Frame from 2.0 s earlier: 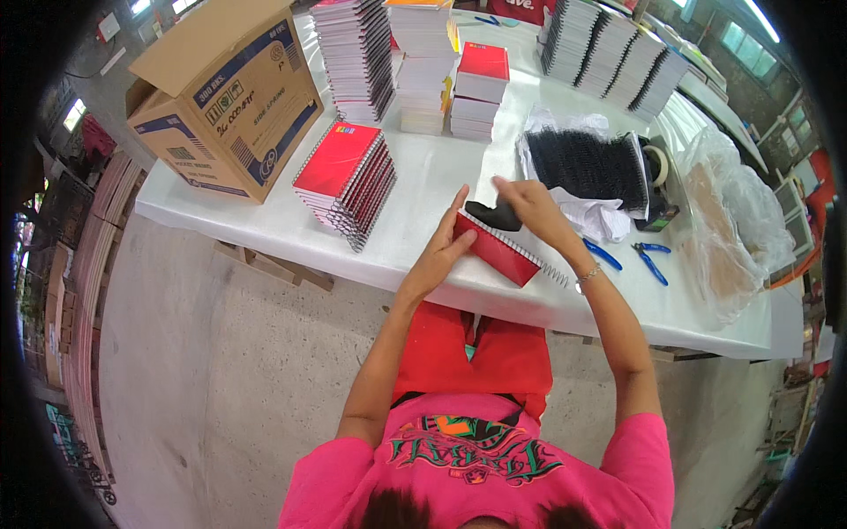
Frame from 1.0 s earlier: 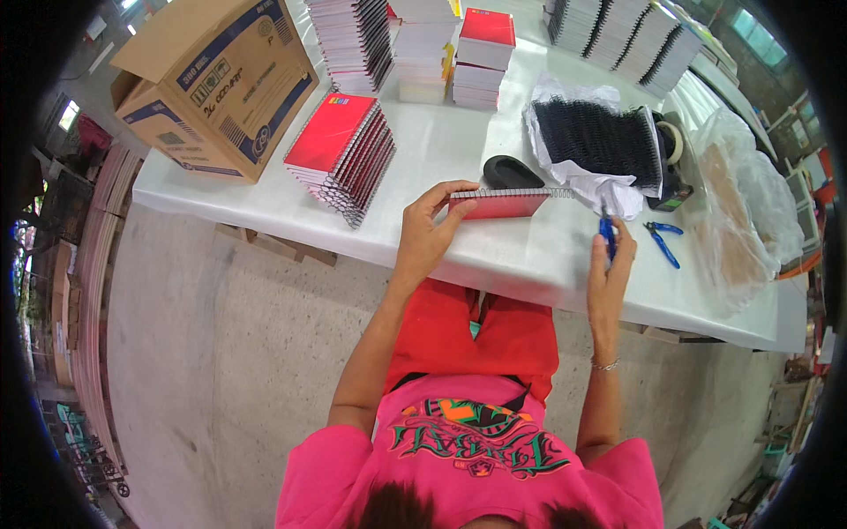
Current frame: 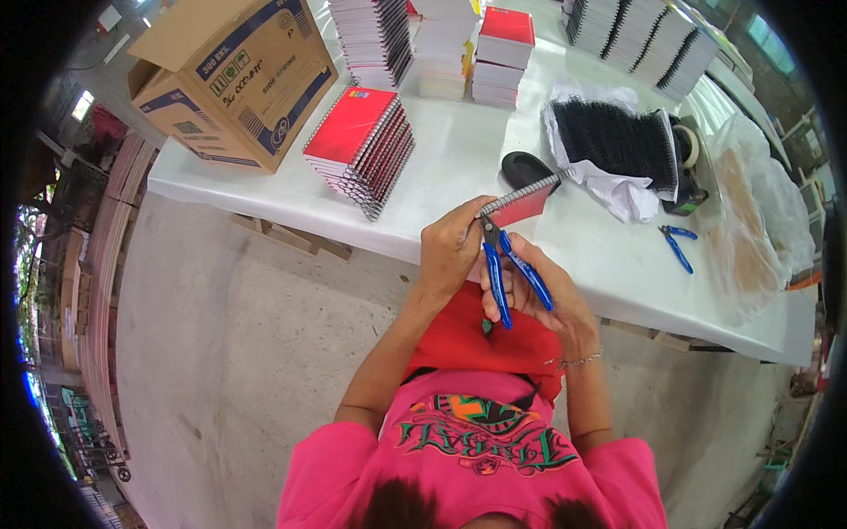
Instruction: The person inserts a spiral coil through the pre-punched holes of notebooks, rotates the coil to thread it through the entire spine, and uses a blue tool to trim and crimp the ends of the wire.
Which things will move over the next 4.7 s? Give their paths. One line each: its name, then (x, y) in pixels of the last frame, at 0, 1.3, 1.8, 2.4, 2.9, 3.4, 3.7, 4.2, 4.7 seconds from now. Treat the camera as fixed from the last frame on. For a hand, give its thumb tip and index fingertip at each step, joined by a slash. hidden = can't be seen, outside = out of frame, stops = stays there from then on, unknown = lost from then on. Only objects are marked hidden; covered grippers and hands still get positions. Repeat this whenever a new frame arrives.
red spiral notebook: (519, 204) (356, 120) (349, 119) stops
red spiral notebook: (507, 25) (507, 25) (541, 26) (497, 221) stops
blue-handled cutting pliers: (506, 264) (628, 236) stops
left hand: (476, 218)/(488, 195) (315, 129)/(311, 131) (318, 134)/(303, 122) (478, 215)/(492, 207) (508, 235)/(504, 213) (541, 235)/(506, 211) stops
right hand: (511, 244)/(490, 260) (541, 34)/(543, 38) (544, 34)/(548, 38) (545, 191)/(538, 178) (625, 139)/(626, 127) (632, 131)/(634, 117) (621, 138)/(615, 121) (571, 227)/(565, 211) (559, 232)/(555, 225)

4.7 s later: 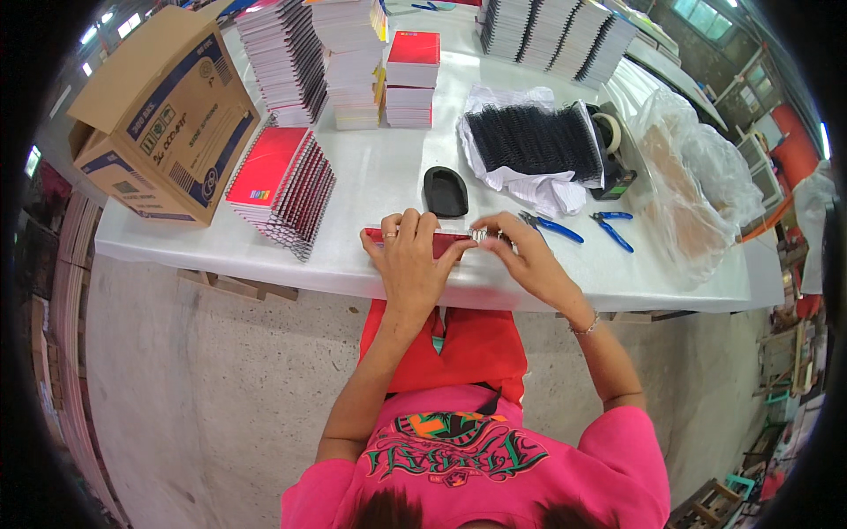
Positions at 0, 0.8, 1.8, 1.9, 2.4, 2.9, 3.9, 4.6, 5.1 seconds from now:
red spiral notebook: (418, 242) (420, 244) (408, 234) (414, 235) (413, 234) (421, 239) (420, 238) (423, 246) (432, 231)
black spiral coil: (495, 237) (511, 260) (488, 279) (471, 251) (472, 260) (472, 251) (451, 251) (438, 246) (443, 213)
black rounded pad tool: (446, 192) (446, 192) (479, 236) (476, 224) (469, 222) (467, 207) (429, 217) (416, 215) (446, 195)
left hand: (468, 245)/(432, 231) (432, 243)/(396, 221) (423, 245)/(387, 211) (424, 246)/(388, 210) (426, 246)/(385, 192) (414, 236)/(395, 207) (411, 240)/(402, 198) (410, 234)/(401, 186) (412, 226)/(402, 206)
right hand: (487, 240)/(482, 235) (467, 222)/(458, 207) (495, 262)/(493, 245) (490, 256)/(493, 240) (477, 253)/(488, 241) (472, 238)/(481, 226) (449, 241)/(453, 229) (436, 232)/(443, 224) (513, 231)/(523, 207)

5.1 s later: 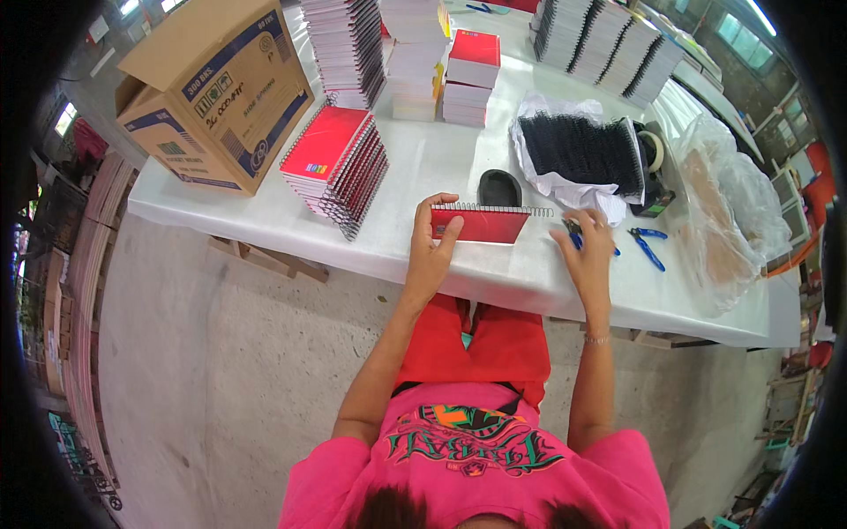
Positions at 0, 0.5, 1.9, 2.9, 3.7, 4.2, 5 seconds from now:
red spiral notebook: (480, 225) (479, 223) (475, 213) (331, 144) (332, 137) stops
red spiral notebook: (475, 48) (475, 48) (475, 48) (475, 48) (481, 49) (495, 136) (479, 238)
black spiral coil: (492, 209) (490, 205) (477, 195) (355, 145) stops
blue-handled cutting pliers: (578, 237) (594, 243) (509, 271) (593, 242) stops
left hand: (461, 218)/(453, 198) (456, 219)/(457, 205) (442, 214)/(443, 196) (373, 104)/(388, 114) (376, 99)/(389, 98) (468, 163)/(492, 132) (470, 236)/(490, 223)
right hand: (555, 236)/(567, 213) (576, 250)/(595, 231) (508, 247)/(496, 242) (546, 137)/(542, 136) (483, 59)/(494, 61) (518, 152)/(517, 129) (619, 168)/(627, 155)

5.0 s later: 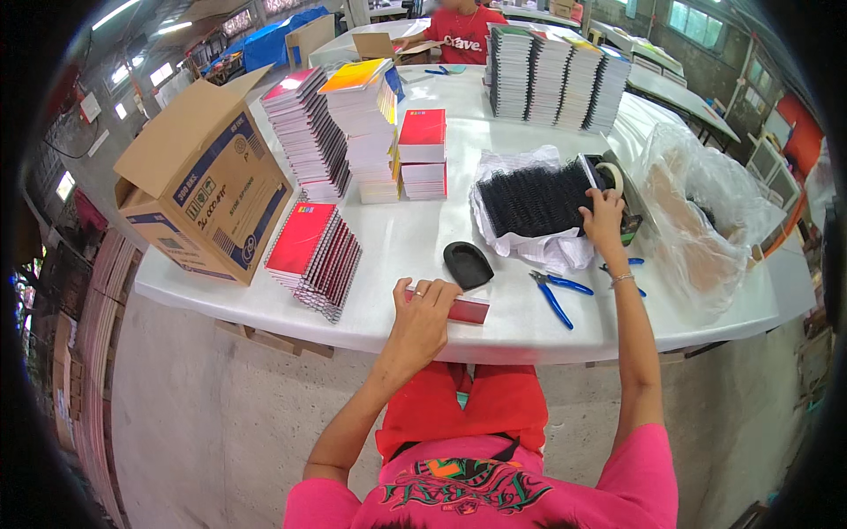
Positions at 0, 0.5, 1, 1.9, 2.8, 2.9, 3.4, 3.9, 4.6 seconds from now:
black spiral coil: hidden hidden hidden hidden (505, 295) (505, 307) (501, 301) (508, 300) (509, 317)
left hand: (440, 308)/(456, 293) (485, 320)/(454, 302) (479, 317)/(446, 306) (479, 308)/(453, 301) (485, 318)/(470, 304) stops
right hand: (584, 207)/(590, 192) (564, 214)/(571, 200) (561, 212)/(564, 206) (562, 206)/(568, 198) (506, 296)/(493, 284) (497, 308)/(487, 296) (494, 308)/(481, 295) (499, 309)/(490, 298) (506, 316)/(492, 307)

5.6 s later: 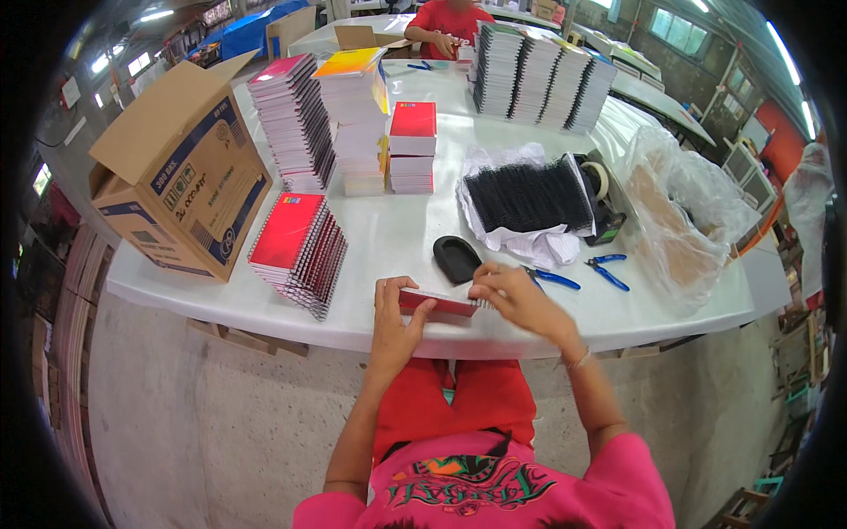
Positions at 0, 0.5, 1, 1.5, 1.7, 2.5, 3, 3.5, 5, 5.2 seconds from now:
red spiral notebook: (434, 303) (398, 293) (409, 296) (409, 298) (412, 298) (420, 295) (414, 300) (420, 304) (432, 292) (431, 293)
black spiral coil: (500, 307) (478, 307) (484, 317) (488, 327) (492, 323) (475, 308) (449, 310) (447, 302) (441, 280) (439, 278)
black rounded pad tool: (458, 259) (457, 256) (455, 265) (460, 289) (477, 298) (471, 285) (459, 277) (441, 279) (452, 264) (452, 264)
blue-handled cutting pliers: (548, 279) (548, 279) (548, 279) (548, 279) (548, 279) (548, 279) (548, 279) hidden (495, 307) (430, 318)
left hand: (430, 301)/(412, 283) (392, 289)/(373, 273) (422, 301)/(387, 269) (424, 305)/(389, 275) (426, 307)/(390, 271) (420, 300)/(395, 260) (413, 299)/(399, 265) (408, 291)/(402, 265) (411, 292)/(411, 278) (406, 291)/(409, 280)
right hand: (477, 296)/(474, 291) (474, 289)/(458, 257) (468, 286)/(468, 272) (475, 319)/(461, 295) (492, 320)/(474, 301) (485, 307)/(477, 292) (468, 306)/(470, 288) (454, 284)/(452, 272) (483, 320)/(500, 289) (431, 336)/(445, 301)

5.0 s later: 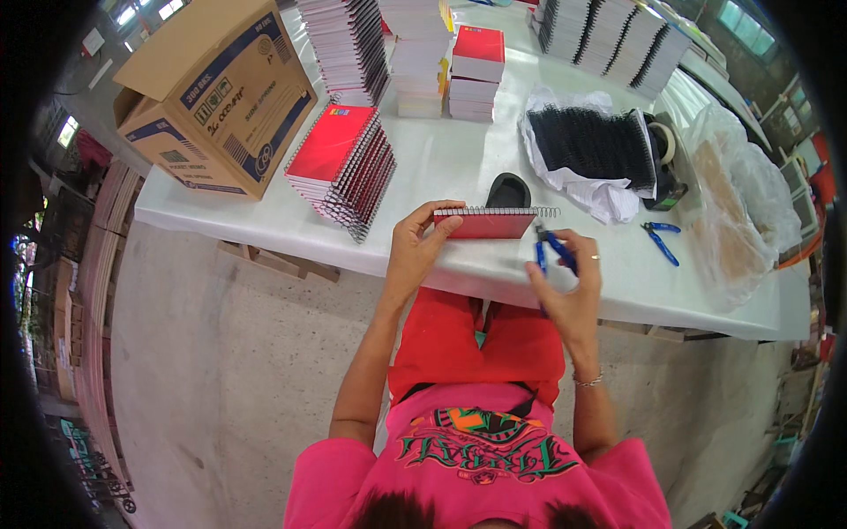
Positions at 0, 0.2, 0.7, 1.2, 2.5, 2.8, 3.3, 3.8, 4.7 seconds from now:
red spiral notebook: (486, 224) (484, 225) (494, 227) (352, 119) (329, 136) (337, 131) stops
black spiral coil: (496, 212) (494, 209) (497, 212) (327, 89) (301, 131) (311, 123) stops
blue-handled cutting pliers: (551, 250) (481, 251) (475, 294) (579, 228) (588, 230) stops
left hand: (458, 222)/(460, 208) (454, 221)/(457, 210) (454, 236)/(461, 216) (316, 121)/(307, 116) (308, 127)/(285, 126) (388, 149)/(333, 93) (388, 145)/(377, 79) (452, 207)/(444, 179) (455, 212)/(452, 204)
right hand: (532, 263)/(555, 233) (476, 273)/(496, 236) (475, 272)/(476, 261) (571, 236)/(583, 217) (582, 234)/(596, 217) (577, 235)/(592, 218) (572, 235)/(588, 220) (570, 234)/(589, 220) (496, 47)/(508, 57)

